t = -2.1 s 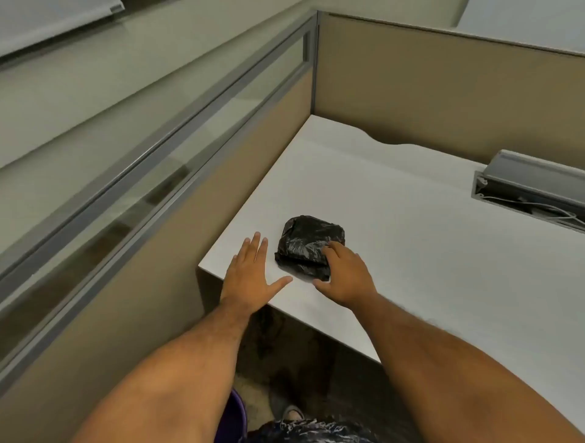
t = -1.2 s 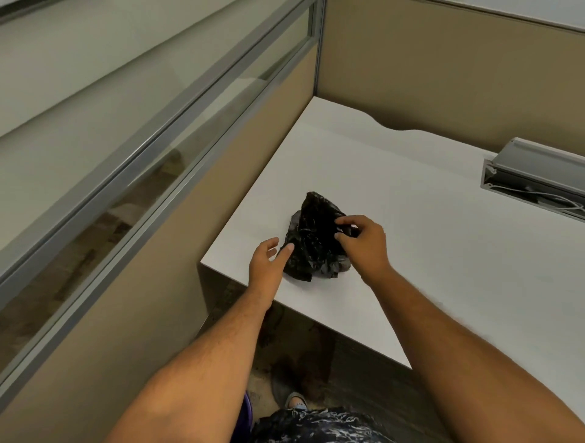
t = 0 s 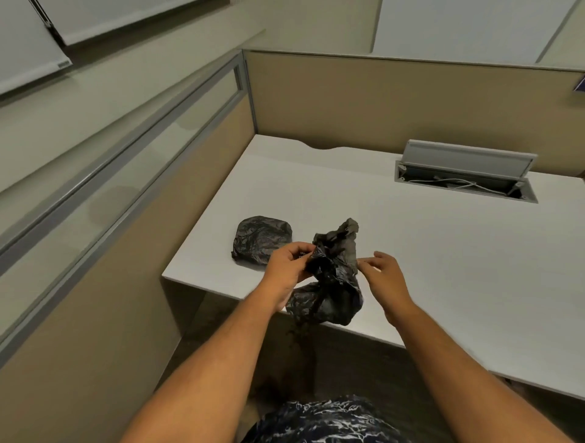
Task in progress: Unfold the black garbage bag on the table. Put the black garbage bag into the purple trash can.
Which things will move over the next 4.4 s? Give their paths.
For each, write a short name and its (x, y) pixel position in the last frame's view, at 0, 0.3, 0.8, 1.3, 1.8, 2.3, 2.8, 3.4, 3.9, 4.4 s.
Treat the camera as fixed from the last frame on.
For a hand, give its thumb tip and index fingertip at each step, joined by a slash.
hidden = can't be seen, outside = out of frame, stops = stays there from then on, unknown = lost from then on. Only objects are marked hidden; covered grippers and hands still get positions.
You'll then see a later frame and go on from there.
black garbage bag: (333, 274) (356, 303) (322, 330) (255, 406) outside outside outside outside (183, 423) (191, 437)
left hand: (317, 258)/(320, 253) (344, 286)/(348, 283) (252, 337)/(260, 322) outside/(214, 431) outside outside outside outside (143, 406)/(163, 402) (150, 431)/(156, 436)
right hand: (361, 256)/(354, 262) (379, 284)/(370, 285) (370, 329)/(358, 313) (302, 380)/(296, 358) outside outside outside outside/(232, 422) (227, 423)/(217, 409) (227, 437)/(231, 408)

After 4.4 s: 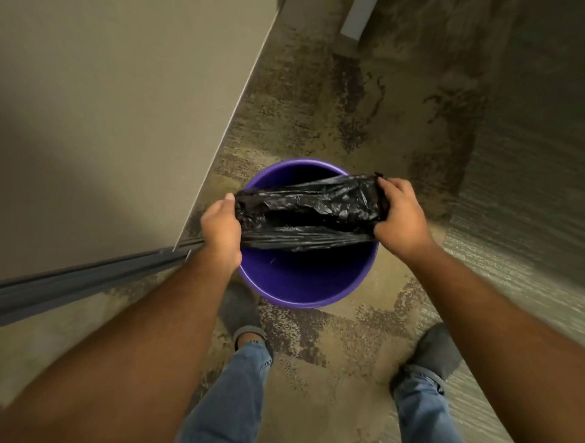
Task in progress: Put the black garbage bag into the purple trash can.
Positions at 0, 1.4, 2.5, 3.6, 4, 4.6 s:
black garbage bag: (309, 214) (297, 215) (306, 229) (327, 229) (316, 233) (308, 244)
left hand: (230, 195)/(242, 204) (249, 248)/(221, 233) (260, 306)/(264, 303) (289, 311)/(286, 309) (252, 286)/(260, 278) (242, 249)/(225, 233)
right hand: (378, 223)/(379, 181) (378, 228)/(387, 193) (383, 253)/(373, 232) (385, 260)/(379, 243) (379, 245)/(374, 237) (324, 171)/(319, 162)

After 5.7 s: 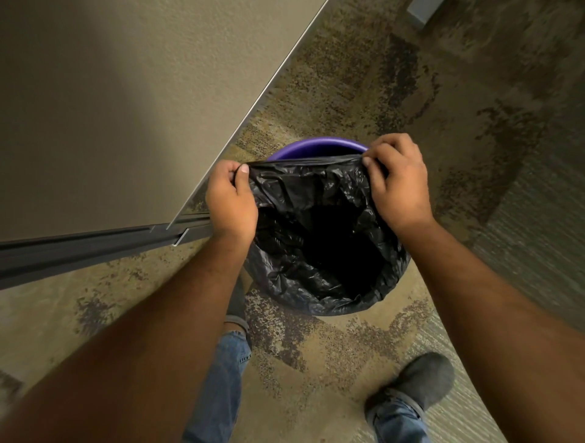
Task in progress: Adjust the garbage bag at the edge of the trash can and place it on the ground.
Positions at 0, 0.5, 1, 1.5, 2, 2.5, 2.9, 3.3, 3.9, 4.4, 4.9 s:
left hand: (241, 167)/(243, 171) (255, 159)/(257, 170) (256, 177)/(269, 186) (245, 177)/(251, 174) (263, 179)/(261, 181) (255, 180)/(269, 190) (271, 172)/(269, 171) (261, 174)/(271, 182) (270, 140)/(274, 149) (322, 135)/(320, 140) (298, 126)/(304, 138)
right hand: (370, 158)/(368, 161) (377, 136)/(375, 142) (364, 155)/(362, 156) (383, 155)/(378, 169) (411, 205)/(407, 218) (400, 218)/(408, 224) (415, 211)/(407, 217) (400, 208)/(391, 211) (414, 235)/(402, 220) (408, 237)/(401, 215) (418, 230)/(407, 229)

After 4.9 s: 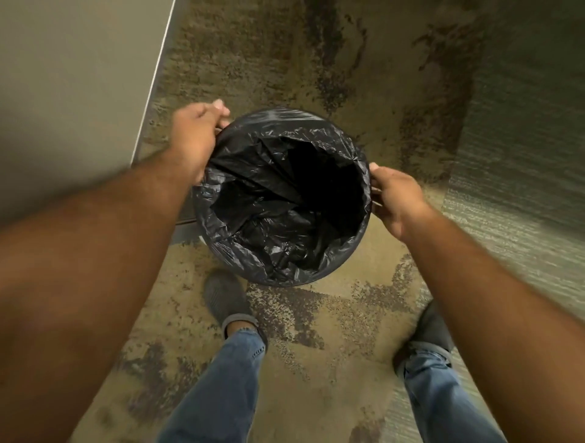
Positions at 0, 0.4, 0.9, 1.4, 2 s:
black garbage bag: (283, 196) (284, 196) (299, 196) (513, 116) outside
purple trash can: (283, 198) (284, 197) (299, 197) (511, 117) outside
left hand: (219, 108)/(229, 118) (206, 186)/(207, 173) (216, 207)/(212, 182) (417, 123)/(416, 88) (557, 47)/(558, 26)
right hand: (369, 172)/(358, 174) (359, 229)/(365, 217) (363, 245)/(377, 219) (576, 192)/outside outside

